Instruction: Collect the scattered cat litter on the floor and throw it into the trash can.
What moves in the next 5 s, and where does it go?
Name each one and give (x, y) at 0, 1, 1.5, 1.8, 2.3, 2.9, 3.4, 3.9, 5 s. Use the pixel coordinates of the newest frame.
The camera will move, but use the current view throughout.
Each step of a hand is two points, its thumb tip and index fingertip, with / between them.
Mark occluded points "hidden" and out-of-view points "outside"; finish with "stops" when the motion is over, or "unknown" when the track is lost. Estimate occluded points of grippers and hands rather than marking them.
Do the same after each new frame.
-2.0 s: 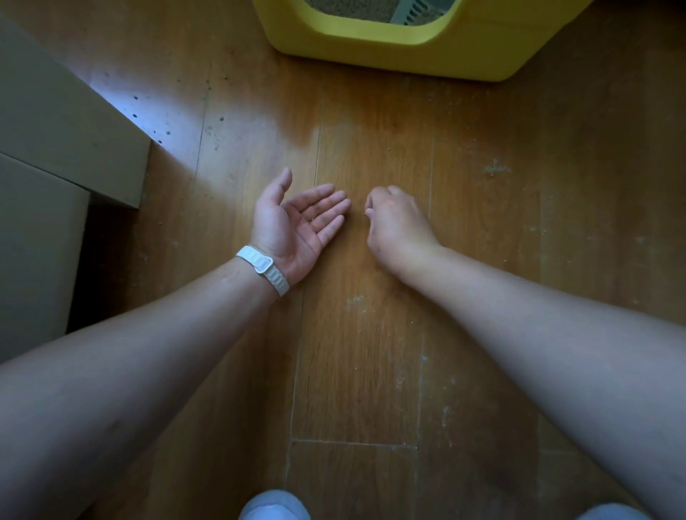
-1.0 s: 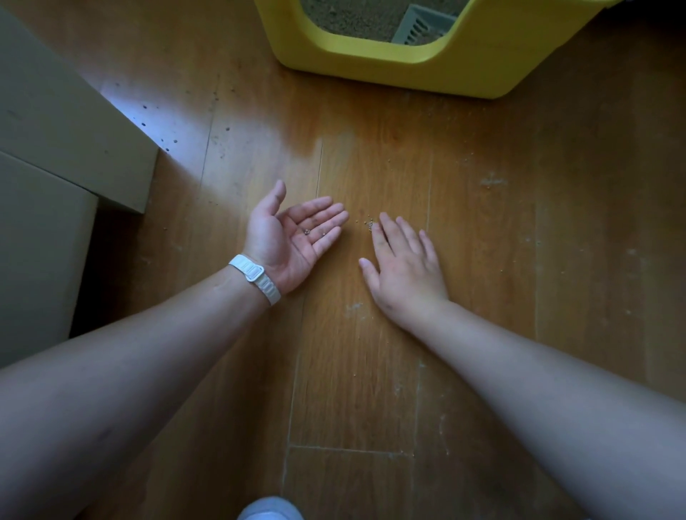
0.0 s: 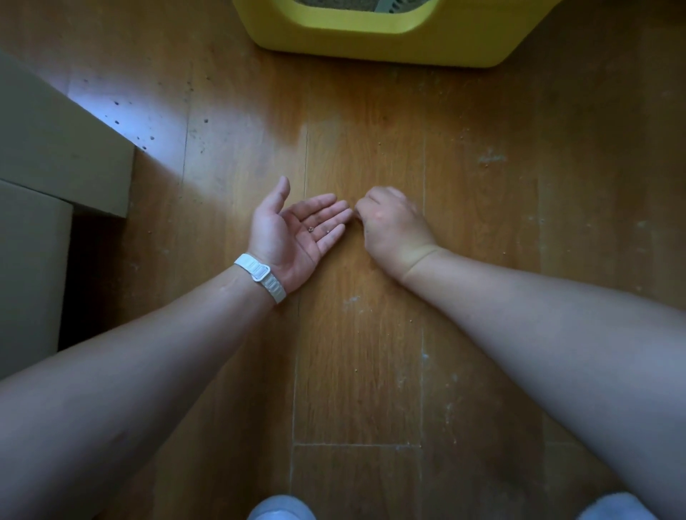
cat litter granules: (311, 228) (301, 233) (295, 230) (303, 228) (305, 227) (317, 229) (289, 228) (293, 224) (297, 226)
left hand: (290, 180)/(338, 201) (274, 182)/(331, 203) (270, 181)/(326, 203) (278, 180)/(330, 201) (281, 179)/(333, 200) (295, 180)/(342, 202) (265, 183)/(318, 201) (265, 178)/(320, 198) (274, 178)/(327, 199)
right hand: (371, 218)/(368, 227) (368, 219)/(361, 205) (361, 221)/(358, 204) (368, 215)/(368, 211) (373, 196)/(366, 196) (332, 201)/(331, 205) (383, 210)/(389, 193) (357, 233)/(369, 206) (360, 203)/(365, 211)

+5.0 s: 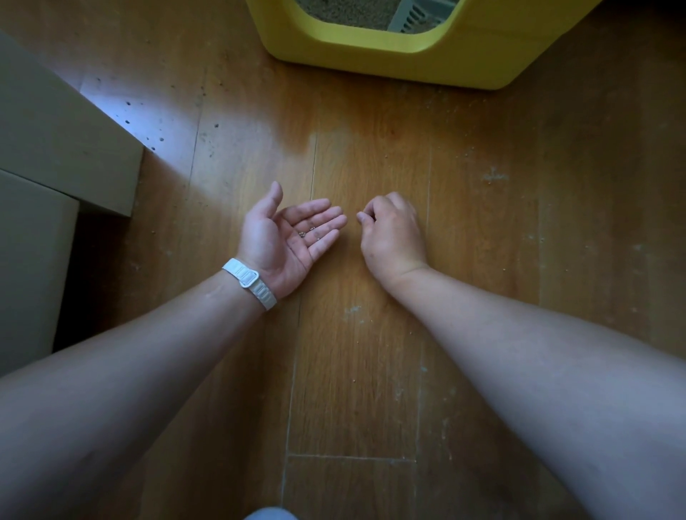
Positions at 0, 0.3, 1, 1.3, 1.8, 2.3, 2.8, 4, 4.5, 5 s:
left hand: (282, 185)/(333, 208) (281, 188)/(332, 211) (284, 195)/(333, 212) (272, 194)/(323, 208) (281, 196)/(332, 214) (283, 196)/(333, 214) (274, 197)/(324, 211) (280, 195)/(324, 210) stops
right hand: (365, 214)/(369, 222) (365, 206)/(368, 205) (339, 228)/(334, 222) (383, 220)/(388, 218) (369, 212)/(375, 218) (343, 207)/(344, 213) (360, 213)/(366, 206) (318, 209)/(318, 214) (374, 215)/(378, 210) (368, 209)/(375, 210)

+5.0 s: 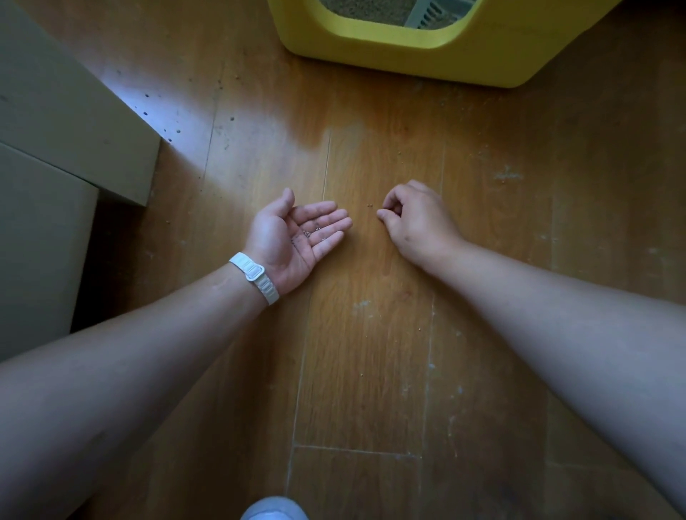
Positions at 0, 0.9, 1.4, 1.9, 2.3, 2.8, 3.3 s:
cat litter granules: (308, 233) (356, 189) (403, 146) hidden hidden hidden hidden
left hand: (293, 193)/(339, 212) (307, 173)/(356, 187) (364, 73)/(457, 90) unknown
right hand: (380, 205)/(387, 206) (316, 203)/(315, 193) (507, 85)/(473, 76) unknown

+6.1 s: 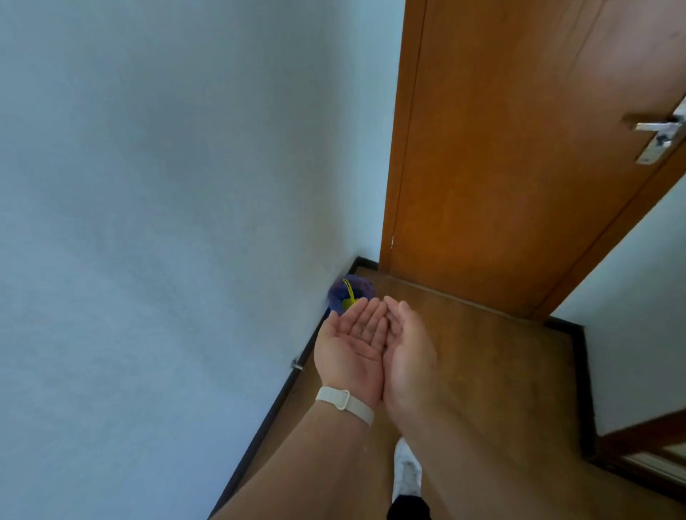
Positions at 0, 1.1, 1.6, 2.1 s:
left hand: (340, 313)/(373, 303) (337, 224)/(352, 220) (340, 245)/(352, 241) (342, 271)/(351, 269)

